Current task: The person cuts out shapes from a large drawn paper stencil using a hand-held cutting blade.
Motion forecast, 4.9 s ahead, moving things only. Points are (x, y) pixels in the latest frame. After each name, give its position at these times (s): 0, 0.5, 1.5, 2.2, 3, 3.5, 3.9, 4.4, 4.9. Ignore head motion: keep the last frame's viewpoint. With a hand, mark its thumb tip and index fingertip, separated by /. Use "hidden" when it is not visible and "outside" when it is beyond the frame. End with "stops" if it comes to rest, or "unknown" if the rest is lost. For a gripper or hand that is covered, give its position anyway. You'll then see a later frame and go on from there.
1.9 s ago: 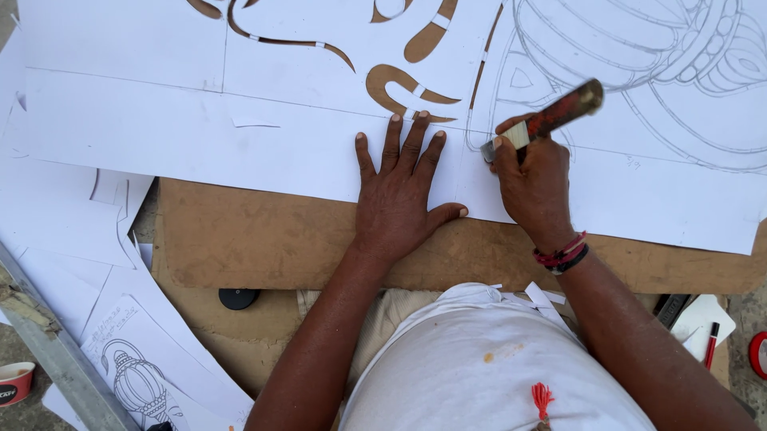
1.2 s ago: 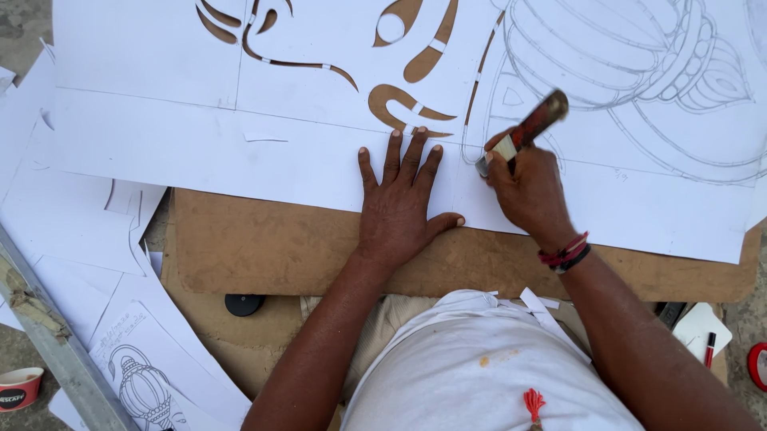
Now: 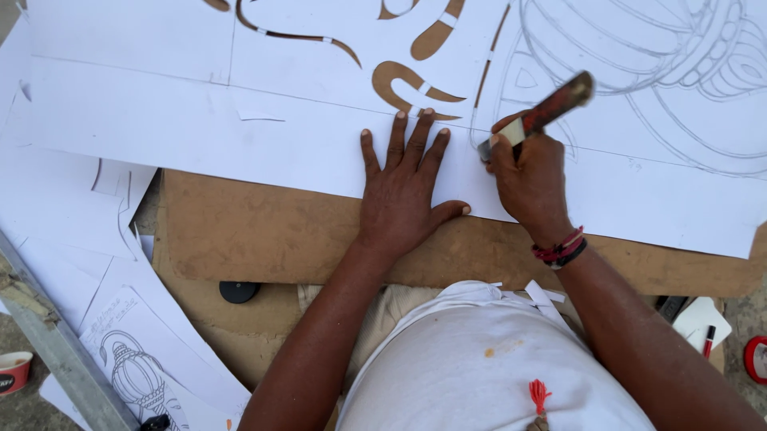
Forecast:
cutting blade with red-brown handle: (537, 117) (557, 119) (569, 120) (545, 82) (541, 72) (540, 84) (540, 88) (538, 89) (530, 92)
right hand: (497, 137)/(492, 140) (511, 135)/(505, 132) (514, 135)/(507, 133) (501, 104)/(498, 98) (503, 100)/(494, 103) (501, 108)/(492, 109) (499, 114)/(493, 115) (499, 119)/(495, 120) (499, 124)/(501, 135)

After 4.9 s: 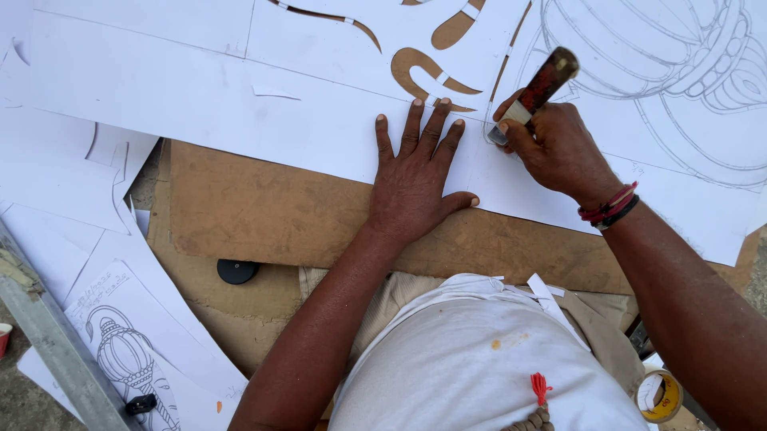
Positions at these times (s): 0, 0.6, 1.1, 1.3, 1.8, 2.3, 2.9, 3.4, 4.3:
cutting blade with red-brown handle: (536, 95) (535, 109) (552, 87) (551, 86) (543, 77) (540, 88) (529, 95) (556, 81) (548, 70)
right hand: (505, 124)/(505, 135) (510, 134)/(514, 142) (510, 105)/(501, 104) (507, 103)/(499, 103) (506, 101)/(498, 110) (504, 113)/(499, 118) (502, 128)/(502, 140) (510, 102)/(503, 100) (506, 96)/(499, 102)

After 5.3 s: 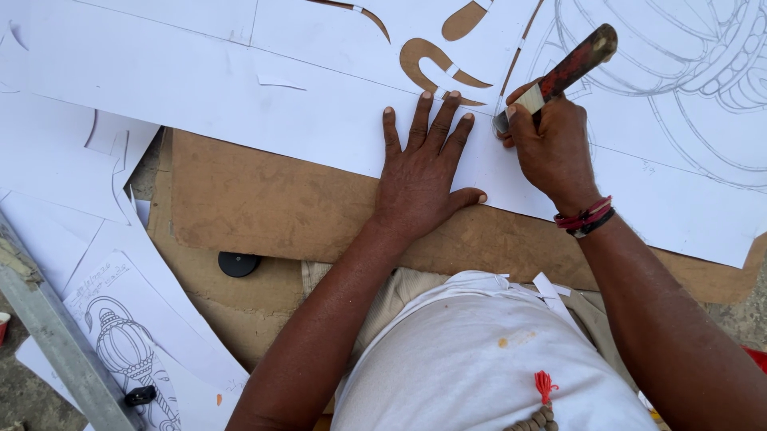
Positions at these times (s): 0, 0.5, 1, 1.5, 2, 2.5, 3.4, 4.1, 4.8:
cutting blade with red-brown handle: (556, 81) (555, 88) (552, 90) (538, 101) (521, 118) (587, 90) (561, 70) (544, 79) (519, 102)
right hand: (514, 107)/(509, 112) (514, 113)/(508, 118) (513, 120)/(510, 128) (509, 128)/(513, 144) (506, 142)/(508, 140) (529, 112)/(520, 110) (515, 91)/(509, 96) (507, 109)/(506, 119) (502, 133)/(524, 150)

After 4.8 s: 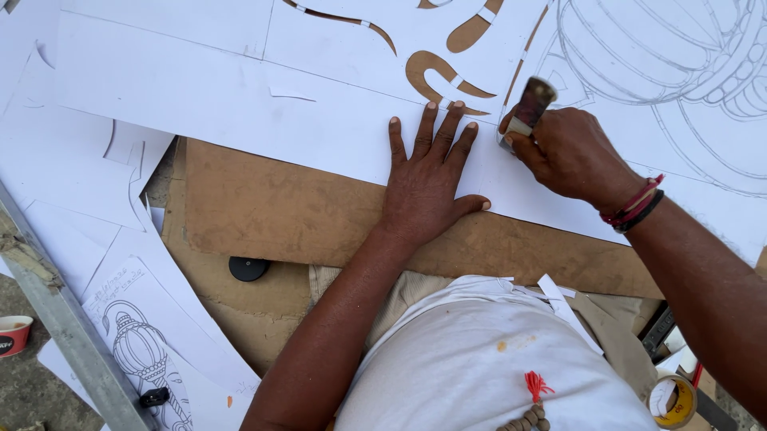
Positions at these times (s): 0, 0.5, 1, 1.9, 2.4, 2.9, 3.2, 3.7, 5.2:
cutting blade with red-brown handle: (527, 111) (531, 163) (559, 88) (513, 74) (574, 76) (562, 87) (552, 95) (575, 94) (582, 86)
right hand: (511, 142)/(534, 159) (511, 161)/(506, 149) (522, 108)/(514, 114) (511, 106)/(527, 112) (527, 100)/(518, 105) (520, 108)/(513, 107) (516, 119)/(510, 118) (527, 108)/(517, 108) (536, 105)/(528, 103)

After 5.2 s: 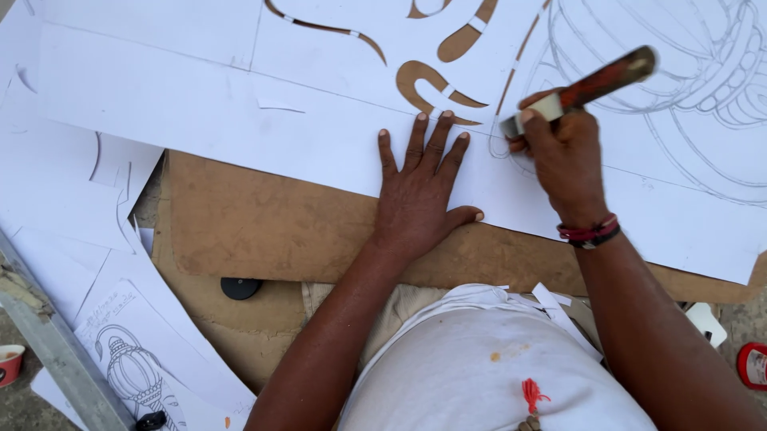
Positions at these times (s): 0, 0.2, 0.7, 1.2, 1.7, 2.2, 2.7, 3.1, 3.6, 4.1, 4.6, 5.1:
cutting blade with red-brown handle: (576, 93) (568, 96) (562, 97) (533, 101) (532, 104) (548, 105) (558, 122) (552, 126) (558, 132) (562, 143) (570, 153) (570, 133)
left hand: (480, 221)/(463, 136) (481, 223)/(462, 138) (480, 223)/(461, 137) (477, 225)/(461, 140) (475, 226)/(459, 142) (479, 225)/(460, 138) (477, 223)/(459, 139) (476, 220)/(459, 136) (475, 189)/(461, 137) (481, 167)/(482, 147) (484, 120)/(483, 120) (462, 165)/(463, 142)
right hand: (531, 112)/(523, 110) (522, 112)/(515, 111) (517, 118)/(509, 124) (506, 136)/(512, 156) (505, 140)/(519, 163) (512, 137)/(507, 146) (516, 141)/(510, 142) (515, 143)/(508, 146) (516, 143)/(506, 145) (519, 152)/(505, 148) (530, 153)/(517, 151) (527, 140)/(518, 137)

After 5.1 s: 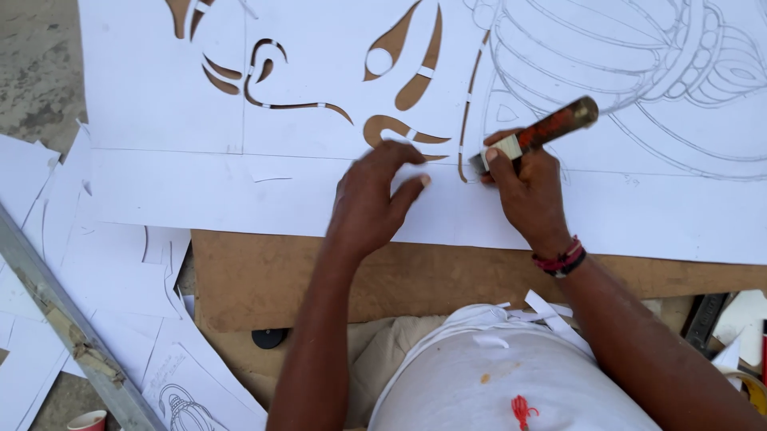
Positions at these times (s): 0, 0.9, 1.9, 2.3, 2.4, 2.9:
cutting blade with red-brown handle: (535, 135) (499, 111) hidden hidden hidden hidden
large white paper stencil sheet: (418, 129) (418, 129) (422, 121) (430, 113) (428, 117) (423, 132)
left hand: (425, 189)/(423, 166) (434, 183)/(425, 147) (436, 192)/(429, 159) (455, 202)/(443, 177) (459, 204)/(447, 178) (475, 214)/(459, 166)
right hand: (491, 150)/(485, 148) (468, 131)/(465, 129) outside outside/(756, 192) (758, 191)/(745, 189) (749, 206)/(738, 207)

